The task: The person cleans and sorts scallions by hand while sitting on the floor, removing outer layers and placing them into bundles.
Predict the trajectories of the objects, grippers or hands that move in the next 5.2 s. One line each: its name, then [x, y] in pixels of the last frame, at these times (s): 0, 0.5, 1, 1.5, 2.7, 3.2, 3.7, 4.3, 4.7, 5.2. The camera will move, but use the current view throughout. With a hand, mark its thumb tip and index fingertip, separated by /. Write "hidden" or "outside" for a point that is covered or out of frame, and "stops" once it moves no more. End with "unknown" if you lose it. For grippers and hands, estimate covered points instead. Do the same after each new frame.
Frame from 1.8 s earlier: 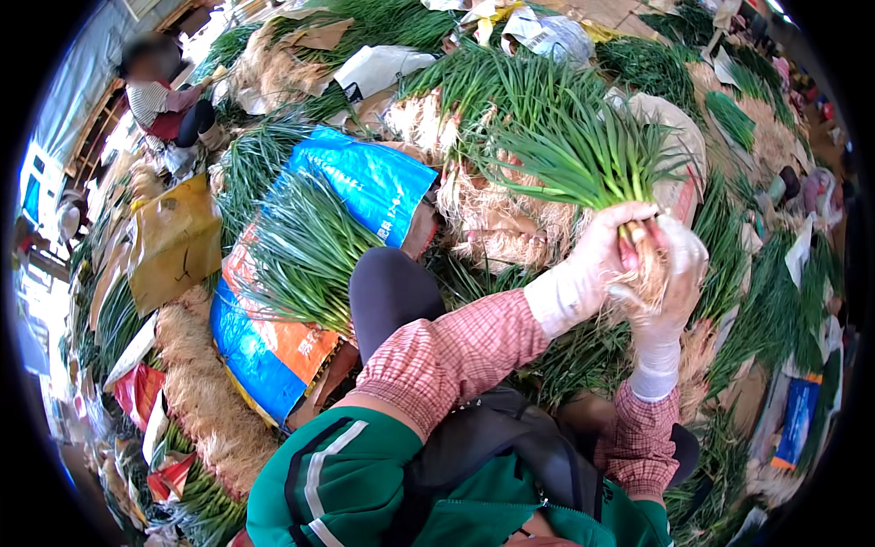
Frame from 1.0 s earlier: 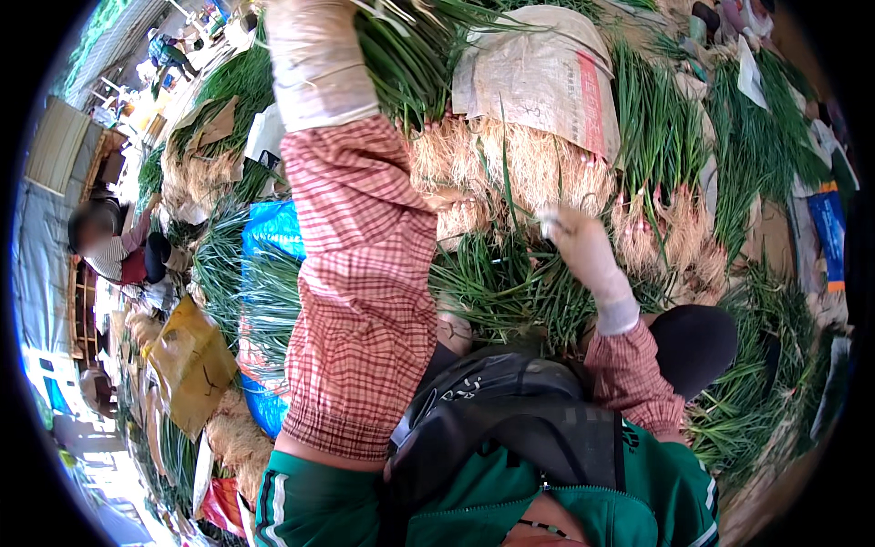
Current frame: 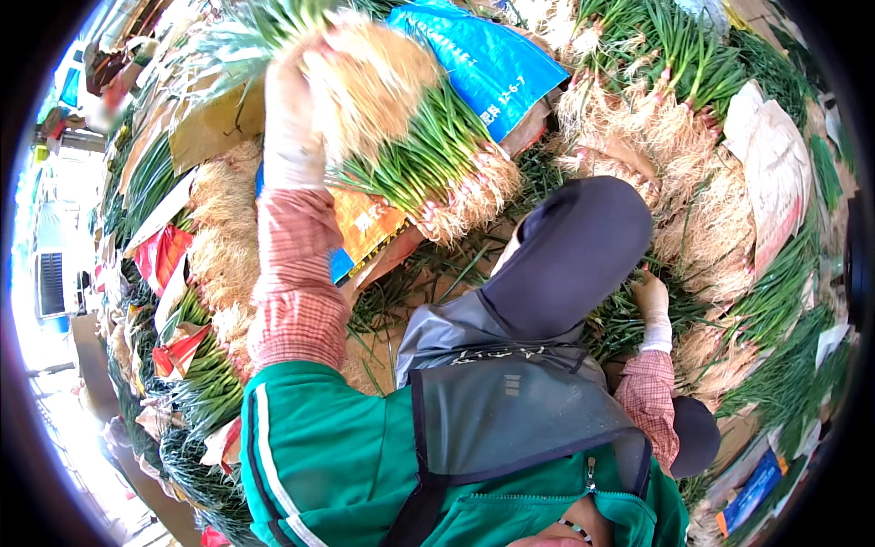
thick bunch of cleaned scallions: [317, 48] [392, 148] [385, 152] [402, 140] hidden hidden hidden hidden hidden hidden
white woven sack with red stripe: [768, 171] [768, 171] [768, 171] [768, 171] [809, 230] [822, 313] [795, 291] [808, 296] stops
large armful of uncleaned scallions: [711, 219] [711, 219] [711, 219] [711, 219] [711, 219] [711, 219] [758, 198] [799, 226] [791, 246] [791, 246]
left hand: [313, 36]/[327, 35] [438, 174]/[448, 181] [413, 184]/[367, 191] [385, 159]/[356, 192] [512, 42]/[520, 29] [762, 175]/[766, 170] [731, 169]/[713, 127] [756, 282]/[751, 259] [671, 269]/[669, 250] [688, 256]/[695, 255]
right hand: [633, 282]/[638, 272] [624, 299]/[630, 294] [619, 307]/[619, 305] [608, 307]/[616, 303] [808, 256]/[802, 233] [742, 403]/[746, 393] [791, 329]/[789, 332] [750, 311]/[761, 299] [744, 350]/[756, 346] [751, 269]/[745, 261]

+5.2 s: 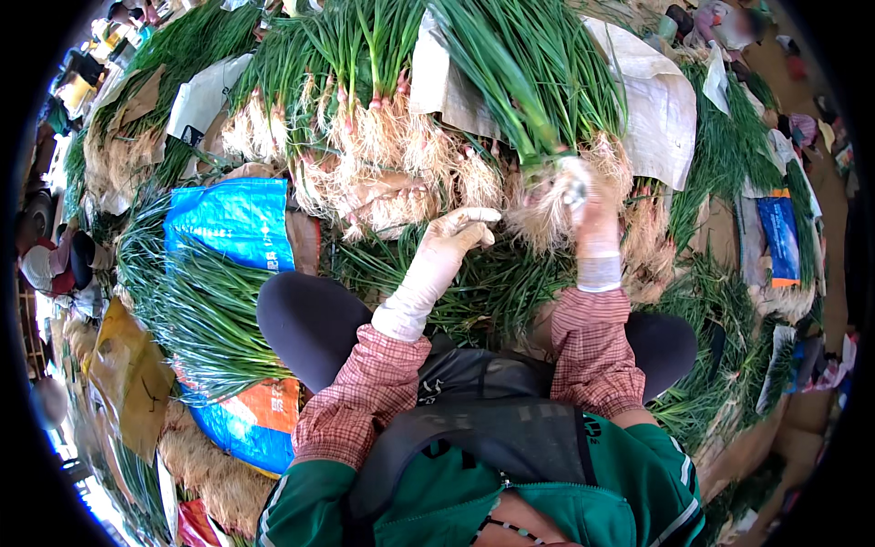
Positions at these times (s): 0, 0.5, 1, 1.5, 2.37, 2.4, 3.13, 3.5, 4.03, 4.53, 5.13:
fan-shaped bunch of cleaned scallions: hidden hidden [470, 178] [462, 178] [471, 177] [477, 174] [509, 166] [484, 170] [476, 176] [478, 180] [467, 173]
left hand: [486, 229]/[497, 216] [488, 200]/[502, 195] [480, 227]/[491, 234] [476, 237]/[484, 244] [484, 245]/[491, 249] [488, 245]/[495, 250] [517, 226]/[520, 215] [488, 226]/[495, 241] [505, 237]/[514, 229] [495, 234]/[502, 252] [483, 229]/[490, 245]
right hand: [571, 159]/[561, 156] [567, 165]/[542, 160] [497, 234]/[488, 216] [507, 213]/[496, 211] [507, 214]/[493, 214] [516, 214]/[500, 212] [527, 189]/[533, 189] [485, 216]/[482, 188] [547, 234]/[548, 239] [510, 204]/[496, 198] [499, 204]/[487, 205]

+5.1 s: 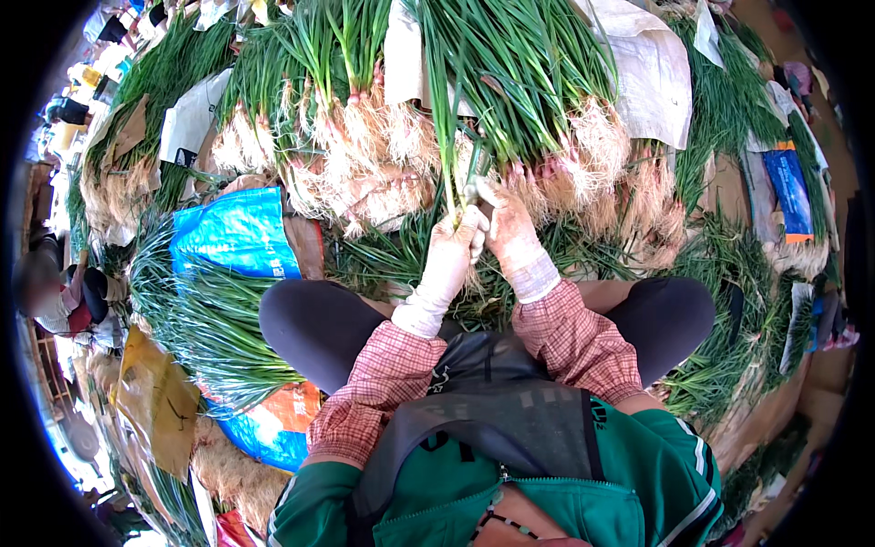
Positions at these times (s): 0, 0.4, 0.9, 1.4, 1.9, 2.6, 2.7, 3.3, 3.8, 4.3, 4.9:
fan-shaped bunch of cleaned scallions: [447, 157] [446, 146] [444, 159] [437, 162] [438, 157] [356, 170] [337, 140] [420, 139] [414, 156] [430, 161] [444, 155]
left hand: [471, 212]/[480, 228] [477, 196]/[485, 195] [470, 212]/[473, 210] [459, 219]/[480, 209] [477, 222]/[477, 213] [357, 261]/[391, 200] [358, 237]/[399, 199] [449, 193]/[472, 184] [463, 204]/[472, 196] [461, 215]/[458, 210] [472, 194]/[475, 190]
right hand: [485, 184]/[473, 187] [516, 167]/[520, 183] [471, 184]/[461, 181] [488, 202]/[496, 197] [487, 187]/[487, 184] [536, 216]/[530, 208] [515, 214]/[504, 201] [502, 176]/[503, 176] [495, 200]/[491, 196] [482, 164]/[472, 160] [506, 168]/[500, 163]

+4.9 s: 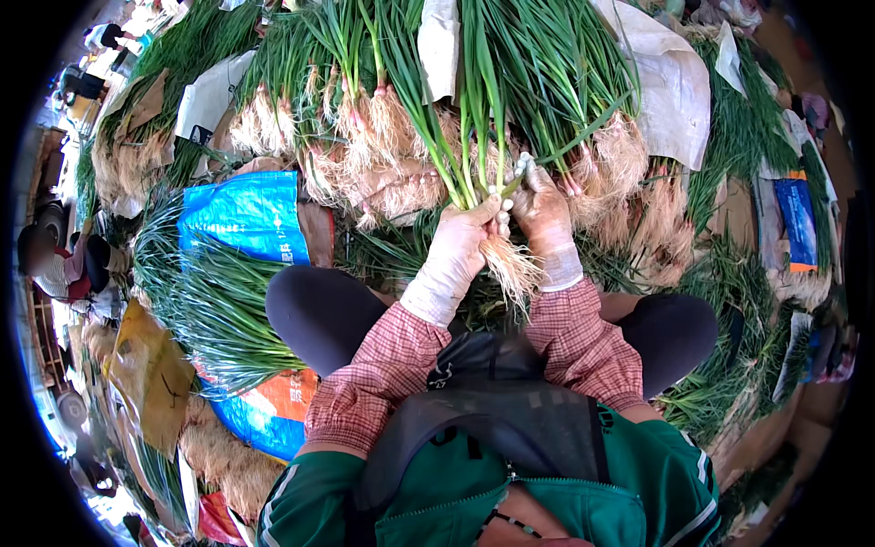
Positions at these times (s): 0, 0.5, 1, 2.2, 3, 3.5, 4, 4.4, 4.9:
fan-shaped bunch of cleaned scallions: [465, 153] [454, 153] [441, 150] [466, 147] [470, 150] [467, 150] [475, 150] [473, 151] [459, 155]
left hand: [490, 195]/[492, 191] [471, 201]/[486, 200] [469, 196]/[491, 197] [485, 216]/[492, 202] [503, 218]/[503, 221] [503, 215]/[513, 203] [510, 213]/[509, 218] [503, 218]/[501, 224] [490, 221]/[484, 217]
right hand: [525, 172]/[519, 166] [526, 161]/[515, 155] [502, 242]/[507, 230] [511, 167]/[500, 163] [500, 192]/[491, 185] [549, 195]/[552, 200] [524, 190]/[511, 194] [521, 189]/[515, 185] [502, 189]/[503, 191]

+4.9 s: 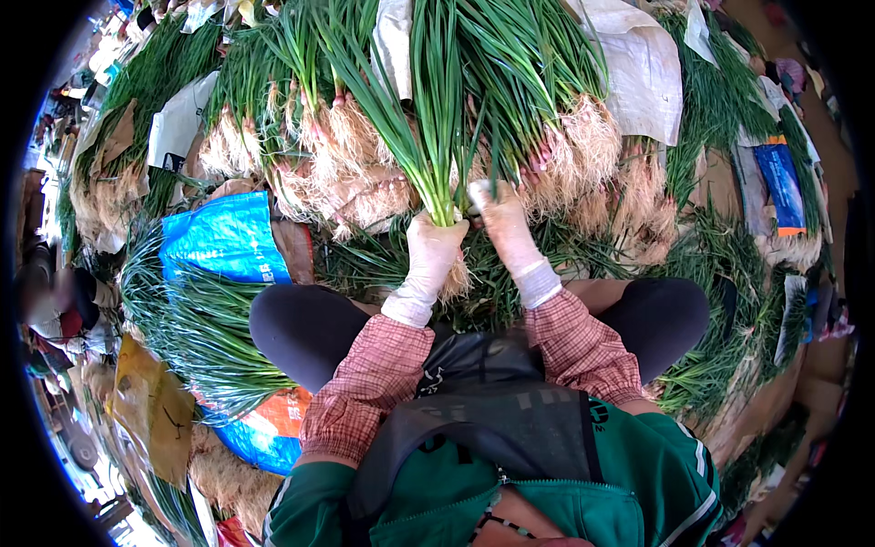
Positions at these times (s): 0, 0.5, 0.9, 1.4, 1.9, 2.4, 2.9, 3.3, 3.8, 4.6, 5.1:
fan-shaped bunch of cleaned scallions: [432, 157] [438, 155] [445, 152] [439, 149] [427, 156] [438, 159] [441, 162] [449, 162] [420, 161] [414, 166] [433, 164]
left hand: [469, 221]/[463, 218] [474, 218]/[470, 213] [485, 210]/[489, 207] [469, 202]/[475, 205] [438, 206]/[444, 200] [477, 216]/[487, 208] [486, 220]/[491, 223] [471, 221]/[486, 208] [426, 225]/[440, 205] [426, 231]/[445, 204] [463, 222]/[470, 210]
right hand: [479, 188]/[480, 189] [506, 244]/[505, 245] [511, 197]/[521, 197] [476, 175]/[472, 176] [477, 180]/[465, 188] [541, 196]/[543, 192] [494, 196]/[490, 201] [509, 187]/[509, 192] [525, 190]/[532, 186] [500, 235]/[496, 235] [516, 215]/[508, 209]

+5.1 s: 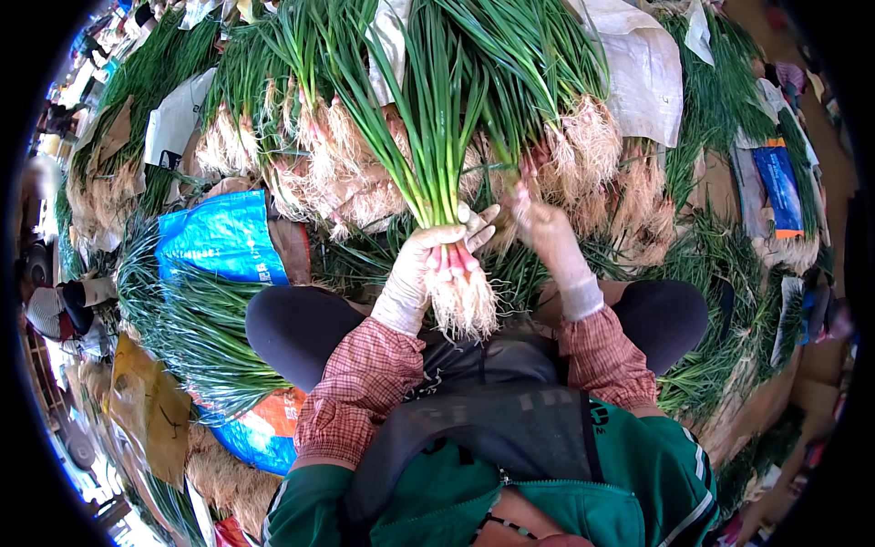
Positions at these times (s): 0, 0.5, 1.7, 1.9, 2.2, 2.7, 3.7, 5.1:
fan-shaped bunch of cleaned scallions: [431, 164] [441, 164] [427, 169] [429, 160] [440, 159] [441, 160] [404, 162] [427, 166]
left hand: [460, 223]/[468, 211] [474, 226]/[480, 234] [455, 227]/[462, 209] [456, 217]/[464, 207] [465, 216]/[473, 216] [461, 225]/[479, 203] [409, 236]/[433, 203] [467, 232]/[471, 226]
right hand: [513, 216]/[505, 209] [488, 185]/[470, 191] [512, 201]/[514, 196] [500, 195]/[506, 197] [490, 192]/[477, 192] [516, 188]/[514, 187] [561, 181]/[559, 174] [493, 186]/[491, 171]

